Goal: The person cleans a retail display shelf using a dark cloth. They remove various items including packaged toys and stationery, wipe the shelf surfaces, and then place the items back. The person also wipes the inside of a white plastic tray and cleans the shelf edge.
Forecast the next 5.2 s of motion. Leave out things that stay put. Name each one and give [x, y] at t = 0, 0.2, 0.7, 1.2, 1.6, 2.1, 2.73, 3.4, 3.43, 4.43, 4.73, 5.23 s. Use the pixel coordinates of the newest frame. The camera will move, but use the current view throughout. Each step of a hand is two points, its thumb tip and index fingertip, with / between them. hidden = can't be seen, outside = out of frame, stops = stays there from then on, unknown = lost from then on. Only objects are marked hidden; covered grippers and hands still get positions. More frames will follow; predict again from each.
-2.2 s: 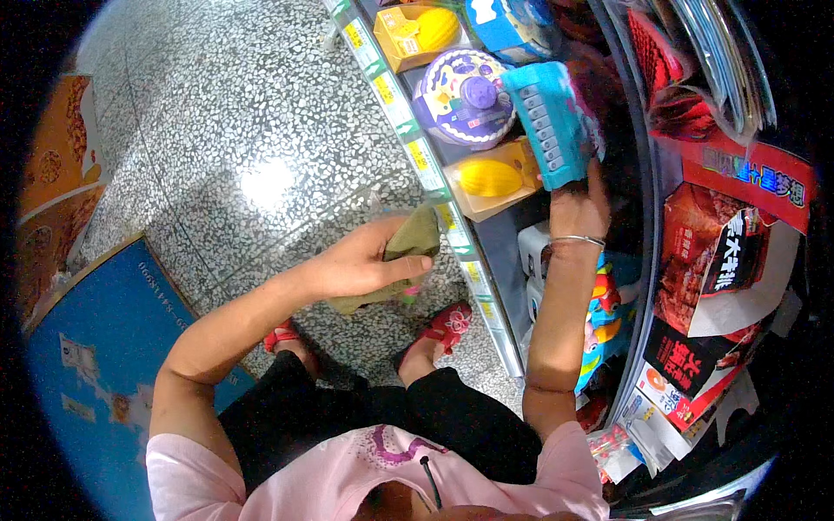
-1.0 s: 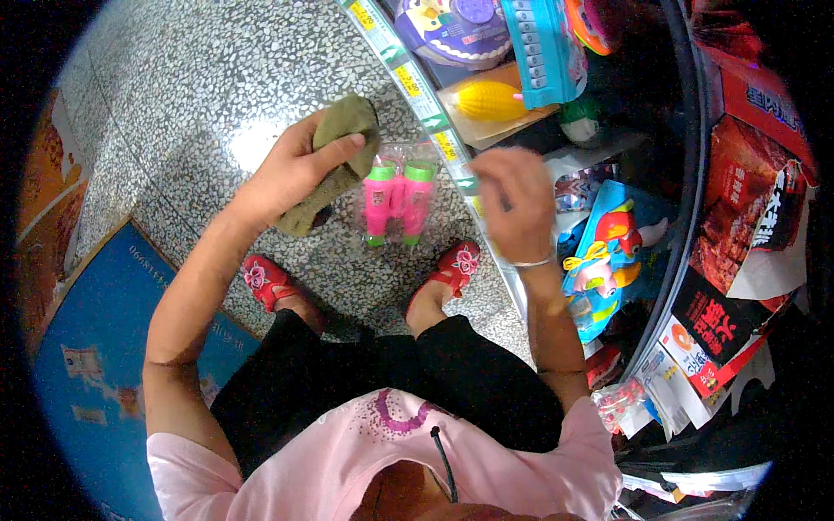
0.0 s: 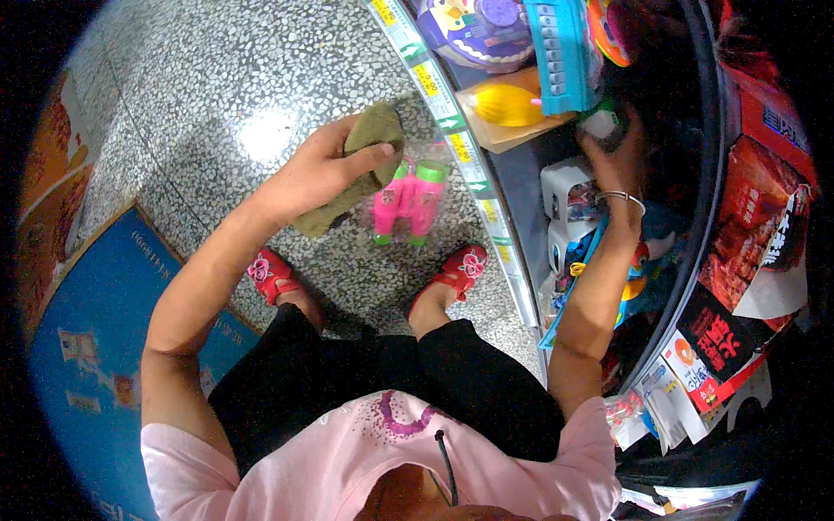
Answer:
olive and dark grey cloth: [360, 159] [360, 160] [367, 159] [358, 160] [320, 152] [327, 158] [326, 158] [392, 242] [384, 254] [357, 232] [329, 247] [336, 246]
bagged pink toy binoculars: [408, 201] [408, 201] [408, 201] [400, 203] [405, 195] [406, 190] [395, 195] [392, 169] [389, 170] [416, 187] [450, 165] [376, 168]
green and white plastic toy: [601, 124] [601, 105] [598, 113] stops
left hand: [391, 151]/[392, 144] [391, 151]/[390, 145] [399, 154]/[398, 146] [387, 146]/[386, 141] [348, 159]/[336, 140] [359, 177]/[348, 151] [358, 172]/[342, 152] [371, 268]/[384, 245] [363, 276]/[377, 255] [429, 318]/[432, 292] [386, 316]/[380, 301] [383, 315]/[382, 298]
right hand: [584, 131]/[626, 105] [593, 111]/[632, 91] [601, 120]/[625, 101] [409, 222]/[418, 178] [411, 220]/[442, 185] [410, 202]/[438, 182] [403, 198]/[428, 174] [414, 169]/[420, 144] [412, 169]/[418, 143] [442, 172]/[417, 166] [437, 169]/[416, 165] [408, 165]/[417, 154]

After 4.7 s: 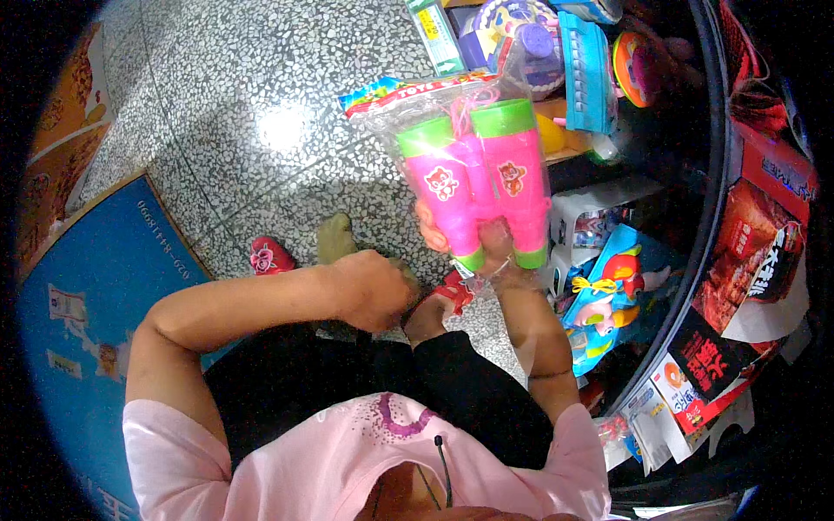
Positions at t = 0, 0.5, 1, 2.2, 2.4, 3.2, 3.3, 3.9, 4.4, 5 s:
olive and dark grey cloth: [341, 245] [348, 244] [361, 232] [378, 214] [382, 209] [419, 220] [421, 221] [401, 217] [446, 290] [413, 277]
bagged pink toy binoculars: [472, 180] [394, 175] [374, 175] stops
white plastic tray of card packs: [594, 216] [594, 216] [594, 216] [594, 216] [594, 216] [594, 216] [594, 216] [603, 222] [554, 235] [531, 243]
blue card pack with colourful toy: [607, 297] [607, 297] [607, 297] [615, 311] [616, 325] [619, 317] [617, 325] stops
left hand: [390, 319]/[385, 304] [387, 318]/[387, 301] [405, 305]/[404, 285] [426, 296]/[434, 274] [430, 297]/[437, 275] [463, 305]/[464, 287] [467, 306]/[468, 289] [471, 297]/[461, 269] [512, 269]/[493, 228] [448, 271]/[462, 233]
right hand: [458, 183]/[437, 177] [425, 176]/[434, 167] [423, 208]/[422, 195] [575, 344]/[618, 324] [589, 360]/[617, 343] [587, 333]/[599, 322] [579, 301]/[594, 289] [561, 254]/[569, 255] [506, 281]/[511, 274] [621, 216]/[629, 204]

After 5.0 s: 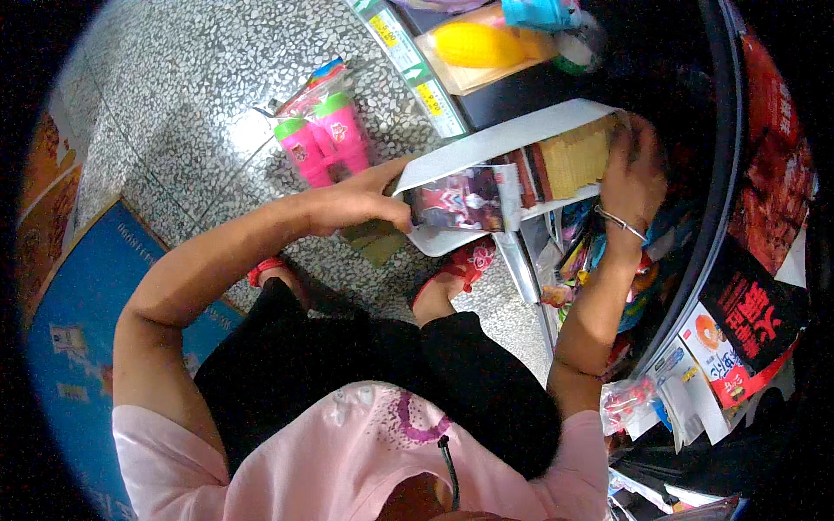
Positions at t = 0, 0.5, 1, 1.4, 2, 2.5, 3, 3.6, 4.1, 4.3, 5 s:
olive and dark grey cloth: [375, 240] [319, 279] [309, 239] [462, 128] [567, 120] [602, 116] [522, 156] [560, 109] [575, 109] [545, 114] [411, 226]
white plastic tray of card packs: [511, 180] [400, 226] [397, 207] [360, 242] stops
left hand: [409, 226]/[429, 181] [352, 275]/[360, 257] [390, 275]/[380, 262] [497, 192]/[525, 159] [442, 185]/[460, 168] [405, 191]/[424, 172] [424, 188]/[439, 181] [434, 188]/[445, 185] [424, 181]/[434, 178] [424, 174]/[435, 170] [410, 209]/[436, 182]
right hand: [617, 135]/[625, 121] [452, 192]/[447, 176] [469, 161]/[466, 149] [574, 178]/[591, 153] [597, 118]/[606, 111] [608, 114]/[616, 108] [512, 186]/[520, 171] [560, 152]/[574, 121] [578, 122]/[586, 115] [492, 138]/[500, 126] [420, 288]/[416, 263]

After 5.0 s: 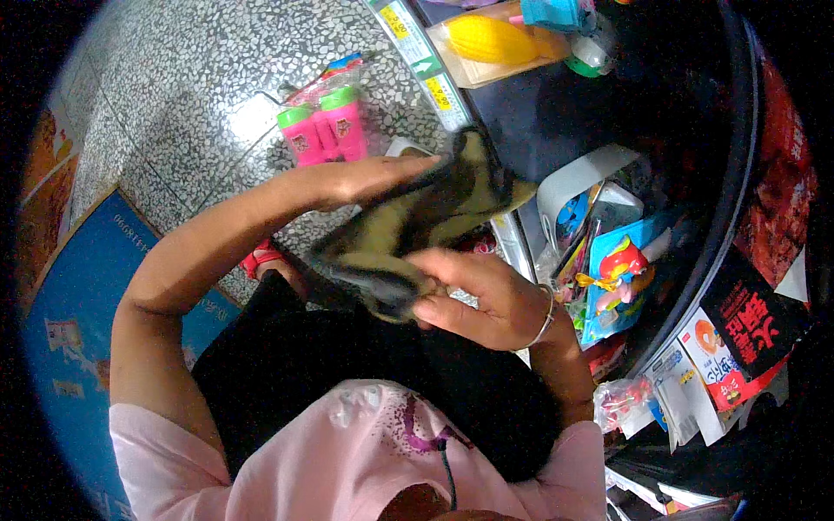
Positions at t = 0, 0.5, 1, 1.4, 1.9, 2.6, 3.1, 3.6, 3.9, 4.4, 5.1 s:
olive and dark grey cloth: [417, 221] [254, 174] [254, 176] [301, 183] [267, 156] [268, 164] [323, 166] [280, 241] [251, 198] [260, 150] [253, 137]
bagged pink toy binoculars: [323, 128] [323, 128] [328, 139] [342, 140] [650, 24] outside stops
white plastic tray of card packs: [407, 154] [407, 154] [407, 154] [407, 154] [407, 154] [407, 154] [395, 215] [384, 176] [351, 139] [357, 137] [337, 152]
left hand: [415, 205]/[442, 177] [209, 140]/[227, 102] [234, 133]/[249, 130] [307, 122]/[310, 117] [245, 116]/[265, 115] [244, 115]/[273, 118] [381, 179]/[382, 170] [287, 205]/[296, 199] [245, 174]/[257, 168] [298, 163]/[284, 140] [258, 157]/[249, 144]
right hand: [427, 286]/[422, 260] [437, 61]/[424, 62] [340, 126]/[370, 112] [334, 138]/[342, 127] [697, 34]/outside [466, 166]/[466, 155] [415, 214]/[412, 217] [410, 180]/[401, 180] [371, 174]/[357, 185] [404, 156]/[410, 117] [391, 174]/[383, 153]

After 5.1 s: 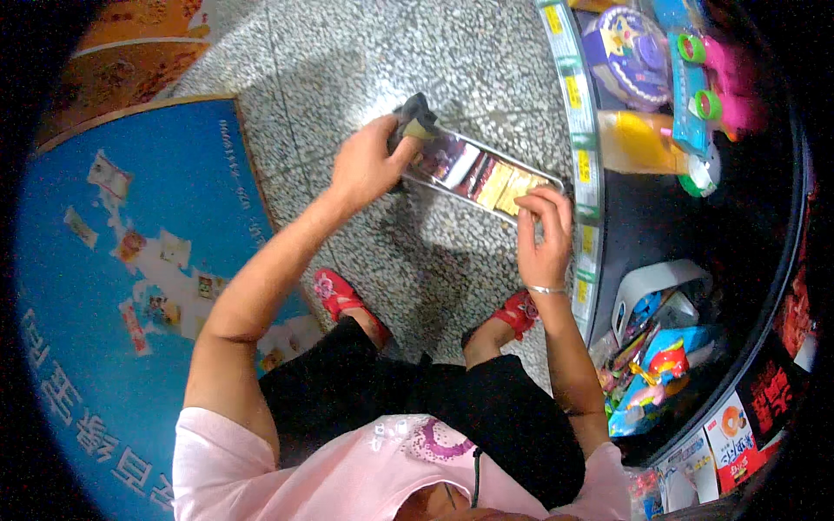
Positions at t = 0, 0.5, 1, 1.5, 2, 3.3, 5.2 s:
olive and dark grey cloth: [414, 124] [489, 190] [472, 232] [516, 195] [556, 259] [660, 203] [562, 251]
white plastic tray of card packs: [480, 176] [455, 162] [489, 181] [472, 175] [470, 184] hidden [451, 176]
left hand: [414, 142]/[405, 128] [462, 210]/[491, 131] [452, 193]/[483, 147] stops
right hand: [518, 216]/[521, 195] [511, 207]/[503, 164] [491, 237]/[473, 215] [506, 219]/[505, 187] [548, 264]/[564, 229] [652, 226]/[666, 208] [575, 276]/[583, 252]

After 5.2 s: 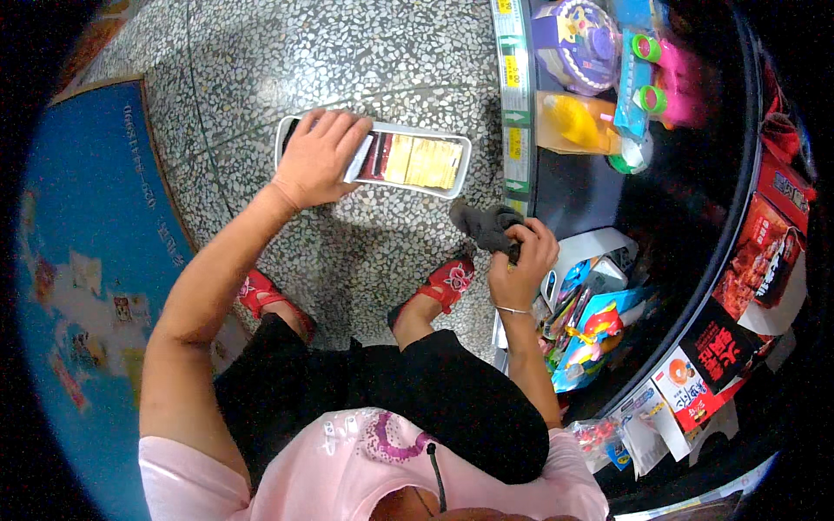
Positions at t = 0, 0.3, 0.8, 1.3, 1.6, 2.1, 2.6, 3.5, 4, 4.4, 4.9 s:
olive and dark grey cloth: [490, 228] [474, 171] outside outside [467, 104] [475, 177] [408, 288] hidden hidden hidden [434, 283]
white plastic tray of card packs: [374, 155] [340, 142] [344, 131] [340, 131] [339, 129] [335, 130] [347, 125] [588, 204] [589, 210] [602, 201] [600, 202]
left hand: [358, 176]/[371, 123] [327, 163]/[330, 106] [329, 161]/[333, 102] [332, 159]/[334, 100] [332, 157]/[334, 99] [351, 184]/[357, 82] [325, 158]/[336, 98] [594, 231]/[622, 193] [511, 262]/[545, 243] [546, 241]/[561, 234] [450, 264]/[466, 219]
right hand: [503, 251]/[512, 228] [496, 204]/[495, 175] outside outside [480, 111]/[474, 93] [503, 190]/[511, 175] [409, 268]/[417, 268] [410, 262]/[412, 234] [424, 254]/[425, 234] [409, 266]/[411, 251] [435, 252]/[429, 242]

